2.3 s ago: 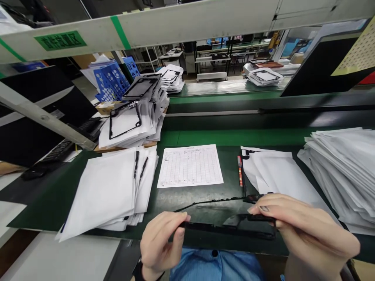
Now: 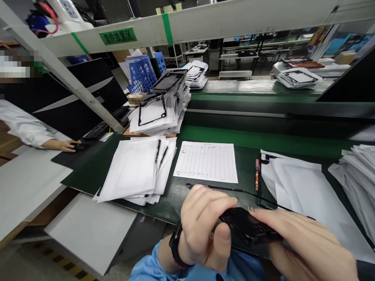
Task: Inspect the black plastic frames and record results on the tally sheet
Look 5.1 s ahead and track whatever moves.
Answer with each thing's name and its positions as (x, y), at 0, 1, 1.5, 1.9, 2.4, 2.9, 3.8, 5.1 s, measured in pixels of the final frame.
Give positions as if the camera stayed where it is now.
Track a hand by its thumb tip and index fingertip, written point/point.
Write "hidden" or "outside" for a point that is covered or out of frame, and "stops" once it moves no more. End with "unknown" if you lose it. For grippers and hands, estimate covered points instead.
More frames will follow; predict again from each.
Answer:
black plastic frame: (249, 212) (259, 215) (252, 204) (255, 226) (243, 219) (232, 226) (283, 210) (250, 213)
left hand: (230, 224)/(238, 206) (173, 192)/(186, 196) (203, 180)/(198, 164) (235, 252)/(251, 232) (247, 245)/(236, 228) (170, 184)/(193, 202) (223, 233)/(223, 232) outside
right hand: (267, 213)/(250, 217) (326, 232)/(311, 231) (301, 228)/(284, 234) (282, 245)/(256, 247) (270, 273)/(258, 233) (288, 235)/(270, 239) (330, 217)/(311, 189) (249, 150)/(242, 152)

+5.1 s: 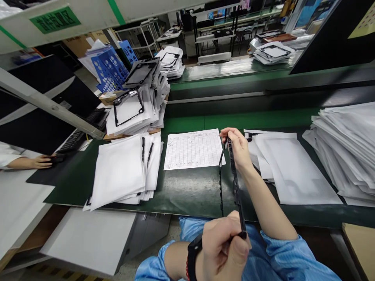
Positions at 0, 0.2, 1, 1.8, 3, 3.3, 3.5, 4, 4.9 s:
black plastic frame: (231, 184) (239, 175) (231, 169) (244, 185) (231, 176) (227, 182) (228, 191) (229, 201) (214, 136)
left hand: (239, 240)/(238, 253) (238, 228)/(251, 217) (222, 212)/(246, 210) (177, 192)/(181, 201) (199, 176)/(200, 170) (186, 197)/(195, 187) (170, 234)/(187, 213) (158, 274)/(171, 250) (159, 134)/(153, 119)
right hand: (228, 128)/(223, 132) (244, 114)/(238, 118) (224, 136)/(214, 137) (257, 180)/(254, 177) (270, 155)/(254, 154) (264, 168)/(258, 165) (254, 193)/(261, 190) (263, 237)/(253, 204) (211, 129)/(216, 124)

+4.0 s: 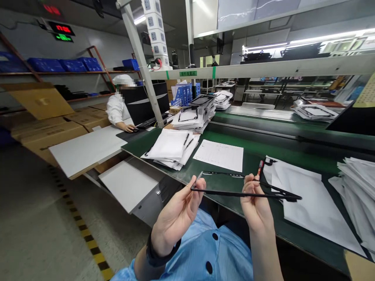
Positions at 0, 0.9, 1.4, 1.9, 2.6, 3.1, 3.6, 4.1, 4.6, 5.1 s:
black plastic frame: (237, 184) (238, 145) (170, 144) (170, 149) (170, 149) (170, 149) hidden hidden hidden hidden
black plastic frame: hidden hidden hidden hidden hidden hidden (272, 130) (248, 127) (272, 68) (289, 0)
white foam sleeve: (311, 205) (311, 205) (311, 205) (321, 228) (294, 188) (270, 178) (228, 138) (174, 86) stops
left hand: (185, 187)/(198, 176) (208, 128)/(211, 117) (163, 123)/(163, 129) (200, 146)/(200, 148) (333, 164)/(313, 170) (260, 146)/(257, 151) unknown
right hand: (255, 182)/(254, 176) (239, 136)/(243, 136) (190, 126)/(188, 129) (309, 137)/(309, 143) outside/(358, 171) unknown

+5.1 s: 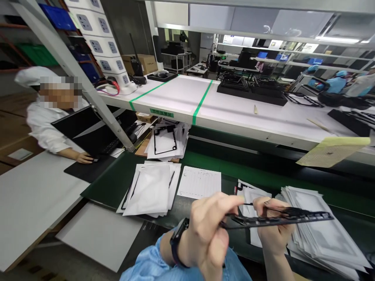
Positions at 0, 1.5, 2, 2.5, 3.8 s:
black plastic frame: (272, 216) (278, 232) (276, 229) (273, 227) (272, 224)
left hand: (226, 223)/(243, 196) (279, 240)/(245, 207) unknown
right hand: (267, 204)/(263, 208) (277, 211)/(272, 213) (278, 214)/(268, 216) (270, 207)/(264, 214) (273, 205)/(265, 212)

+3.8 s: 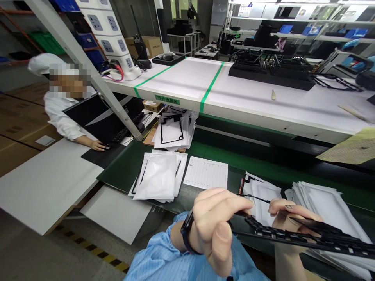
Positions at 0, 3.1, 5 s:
black plastic frame: (293, 229) (290, 219) (257, 224)
left hand: (234, 220)/(258, 211) (227, 210)/(244, 203) (271, 244)/(240, 220)
right hand: (293, 207)/(280, 211) (284, 204)/(277, 208) (290, 236)/(269, 234)

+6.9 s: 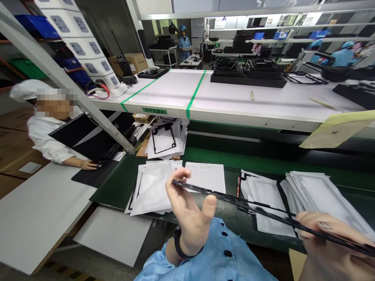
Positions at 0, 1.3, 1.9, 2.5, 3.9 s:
black plastic frame: (261, 211) (257, 224) (252, 217) (261, 221) (259, 210)
left hand: (210, 189)/(183, 166) (198, 246)/(211, 226) (203, 237)/(210, 222) (251, 238)/(254, 229) (175, 204)/(179, 218)
right hand: (324, 219)/(311, 231) (282, 217)/(282, 217) (280, 205)/(282, 220) (269, 221)/(248, 220) (317, 200)/(311, 191)

